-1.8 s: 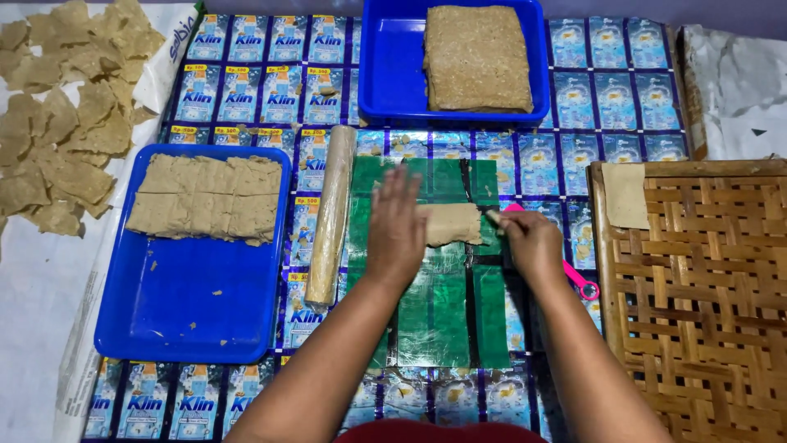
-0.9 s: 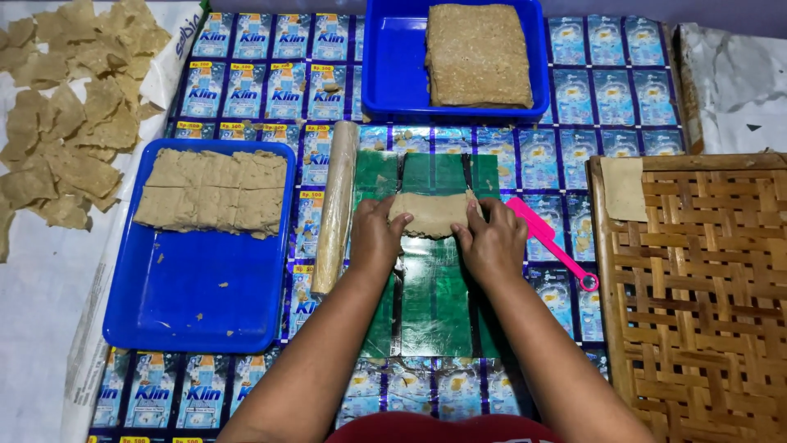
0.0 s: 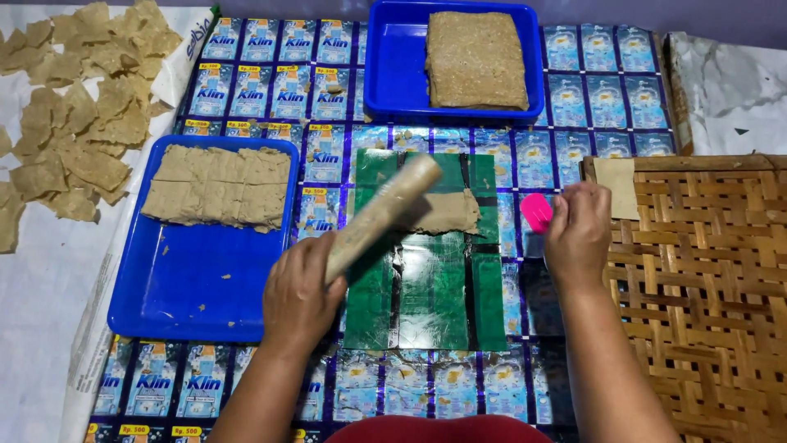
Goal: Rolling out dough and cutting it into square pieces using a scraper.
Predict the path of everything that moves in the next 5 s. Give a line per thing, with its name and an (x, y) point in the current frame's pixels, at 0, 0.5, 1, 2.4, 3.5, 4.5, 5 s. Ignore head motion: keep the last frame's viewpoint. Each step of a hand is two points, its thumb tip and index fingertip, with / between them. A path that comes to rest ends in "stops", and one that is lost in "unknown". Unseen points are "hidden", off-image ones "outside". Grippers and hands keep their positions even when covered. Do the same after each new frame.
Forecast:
wooden rolling pin: (366, 226) (441, 217) (438, 212) (435, 217) (438, 220) (435, 237) (435, 214)
left hand: (337, 276)/(330, 234) (405, 238)/(419, 207) (405, 189)/(392, 196) (398, 194)/(388, 201) (398, 194)/(390, 199) (391, 222)/(385, 191) (387, 170)/(386, 136)
right hand: (557, 198)/(561, 207) (482, 179)/(497, 178) (475, 187)/(484, 198) (476, 193)/(484, 198) (480, 197)/(486, 200) (476, 227)/(485, 197) (477, 179)/(481, 139)

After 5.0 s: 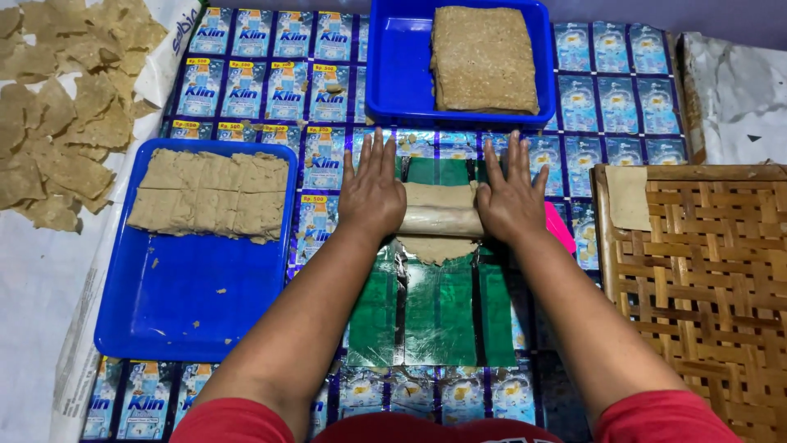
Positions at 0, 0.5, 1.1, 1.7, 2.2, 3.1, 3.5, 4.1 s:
wooden rolling pin: (440, 221) (437, 235) (434, 261) (431, 228) (434, 264) (438, 196) (439, 203) (432, 252)
left hand: (391, 178)/(389, 140) (392, 214)/(385, 177) (397, 257)/(386, 225) (387, 197)/(376, 164) (395, 261)/(384, 224) (400, 133)/(384, 102) (395, 155)/(389, 120) (397, 243)/(389, 208)
right hand: (485, 185)/(490, 143) (475, 210)/(482, 177) (467, 254)/(493, 216) (466, 192)/(482, 160) (462, 271)/(495, 229) (464, 142)/(480, 105) (468, 159)/(480, 126) (466, 242)/(484, 204)

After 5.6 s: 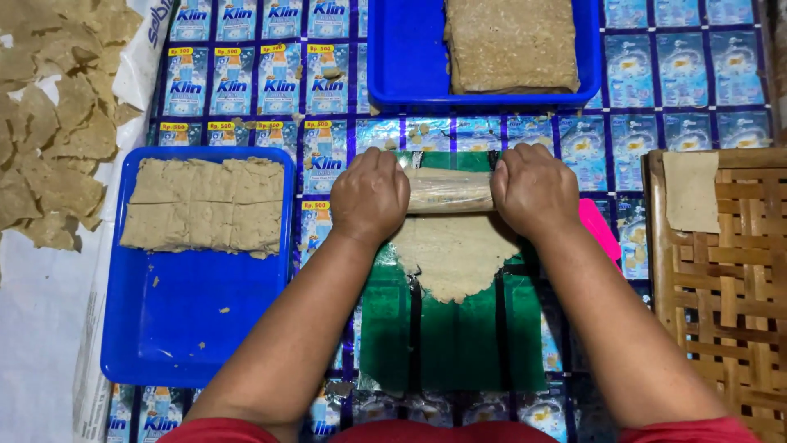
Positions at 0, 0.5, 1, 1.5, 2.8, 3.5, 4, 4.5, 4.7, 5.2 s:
wooden rolling pin: (450, 193) (448, 207) (449, 215) (451, 241) (453, 226) (456, 278) (451, 226) (455, 235) (458, 203) (454, 251)
left hand: (399, 169)/(391, 172) (394, 185)/(392, 169) (400, 193)/(392, 158) (407, 251)/(393, 209) (409, 191)/(398, 169) (410, 293)/(399, 251) (405, 185)/(390, 146) (416, 218)/(403, 180) (410, 150)/(395, 111) (412, 255)/(404, 215)
right hand: (498, 165)/(510, 172) (501, 184)/(504, 146) (495, 197)/(513, 156) (487, 256)/(518, 211) (502, 201)/(519, 173) (492, 300)/(529, 256) (492, 179)/(521, 137) (488, 224)/(524, 181) (494, 151)/(518, 110) (484, 264)/(513, 218)

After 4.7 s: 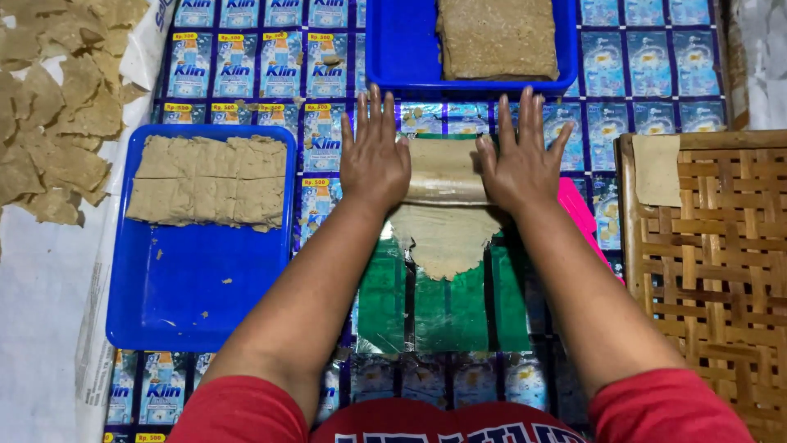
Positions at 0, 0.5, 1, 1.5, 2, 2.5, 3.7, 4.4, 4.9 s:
wooden rolling pin: (446, 190) (442, 236) (396, 219) (380, 233) (377, 236) (375, 239) (375, 231) (371, 228) (373, 224)
pink plastic scraper: (583, 224) (583, 224) (575, 225) (523, 294) (494, 305) (493, 280) (432, 297) (422, 278) (418, 240)
left hand: (401, 135)/(386, 97) (402, 240)/(394, 200) (386, 294)/(350, 256) (402, 308)/(394, 269) (396, 311)/(393, 274) (396, 314)/(392, 278) (397, 306)/(395, 273) stops
right hand: (482, 139)/(505, 99) (471, 250)/(500, 204) (567, 250)/(580, 226) (514, 295)/(521, 296) (491, 313)/(499, 311) (492, 285)/(501, 284) (432, 308)/(444, 304) (420, 289)/(431, 284) (418, 250)/(428, 247)

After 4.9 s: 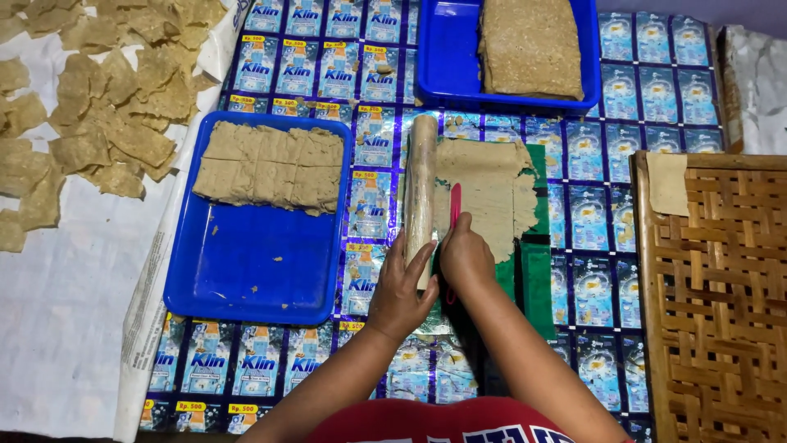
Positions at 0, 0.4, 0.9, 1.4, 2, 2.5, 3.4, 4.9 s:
pink plastic scraper: (455, 221) (501, 211) (598, 203) (575, 194) (528, 188) (525, 190) (560, 238) (535, 236)
right hand: (453, 232)/(460, 231) (496, 220)/(500, 214) (581, 205)/(581, 201) (555, 193)/(557, 198) (506, 194)/(512, 193) (506, 202)/(509, 194) (546, 241)/(544, 241) (528, 237)/(533, 246)

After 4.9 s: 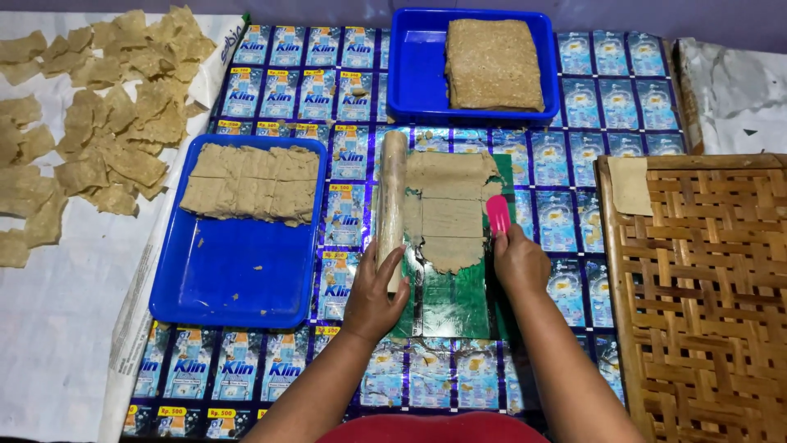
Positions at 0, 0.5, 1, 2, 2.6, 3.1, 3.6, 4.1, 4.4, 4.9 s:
pink plastic scraper: (502, 233) (503, 269) (437, 278) (517, 248) (520, 259) (530, 262) stops
cut dough square: (451, 218) (451, 218) (451, 218) (453, 216) (441, 207) (455, 228) (591, 277) (673, 173) (665, 179) (664, 183)
left hand: (405, 281)/(405, 248) (403, 280)/(404, 249) (409, 281)/(395, 240) (456, 250)/(450, 223) (444, 208)/(445, 207) (442, 219)/(440, 211) (502, 309)/(492, 278) (503, 321)/(501, 291) stops
right hand: (498, 236)/(505, 245) (498, 272)/(504, 283) (450, 305)/(444, 269) (524, 258)/(499, 250) (521, 270)/(511, 260) (508, 228)/(486, 218) (613, 279)/(603, 262) (688, 188)/(699, 179) (678, 203)/(691, 188) (682, 202)/(684, 186)

